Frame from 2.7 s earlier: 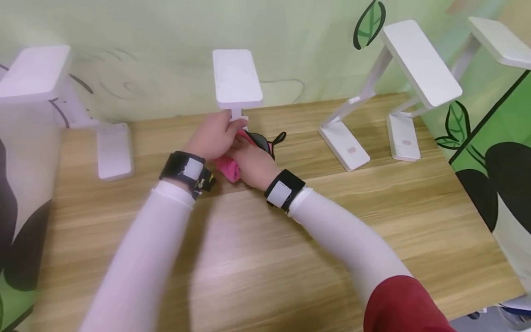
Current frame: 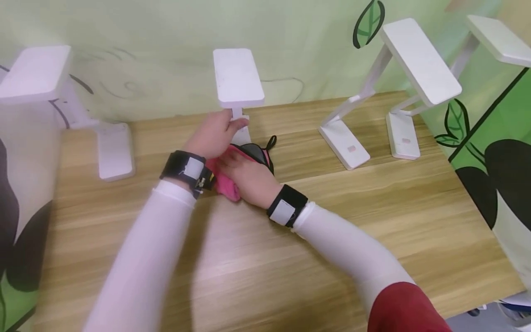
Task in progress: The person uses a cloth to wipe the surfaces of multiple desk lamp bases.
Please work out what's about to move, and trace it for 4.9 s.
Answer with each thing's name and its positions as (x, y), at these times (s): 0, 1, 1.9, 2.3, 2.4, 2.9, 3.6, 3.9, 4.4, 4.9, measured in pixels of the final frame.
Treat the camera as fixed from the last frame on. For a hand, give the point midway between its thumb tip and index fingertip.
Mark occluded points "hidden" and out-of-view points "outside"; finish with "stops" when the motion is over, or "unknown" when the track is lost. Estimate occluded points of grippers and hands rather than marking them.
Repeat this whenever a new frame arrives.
pink and grey cloth: (232, 175) (247, 172) (249, 176) (248, 176) (248, 176) (249, 164) (248, 137) (249, 135) (251, 131) (243, 131)
white desk lamp with short head: (237, 110) (237, 111) (156, 100) (138, 98) stops
left hand: (242, 128) (243, 128) (171, 110) (153, 109) (153, 108) (145, 106) (243, 131) (240, 117) (231, 125) (228, 119)
right hand: (224, 169) (247, 175) (252, 171) (250, 172) (251, 171) (253, 158) (254, 128) (244, 131) (263, 131) (348, 107)

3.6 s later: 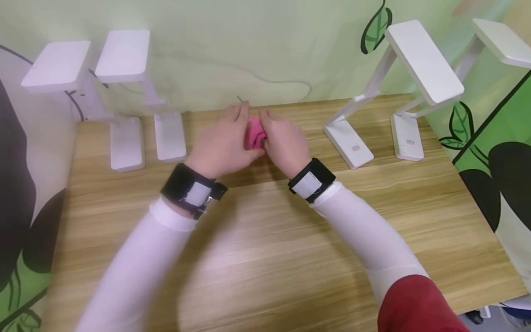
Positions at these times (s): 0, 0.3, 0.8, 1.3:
left hand: (250, 127) (248, 114) (239, 122) (236, 115)
right hand: (261, 125) (251, 128) (270, 128) (353, 108)

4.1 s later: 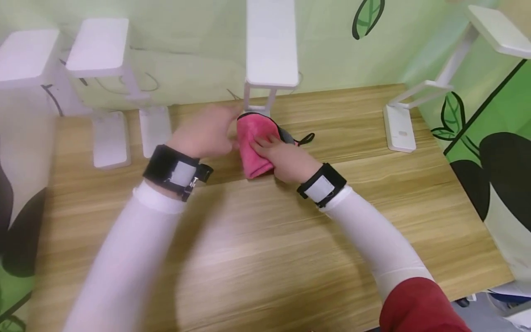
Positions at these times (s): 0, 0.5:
left hand: (242, 124) (257, 83)

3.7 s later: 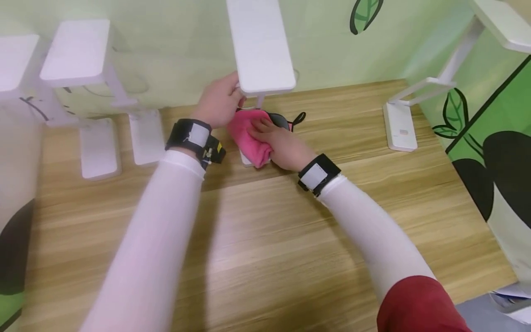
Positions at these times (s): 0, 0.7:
pink and grey cloth: (251, 135) (243, 157)
right hand: (256, 140) (244, 159)

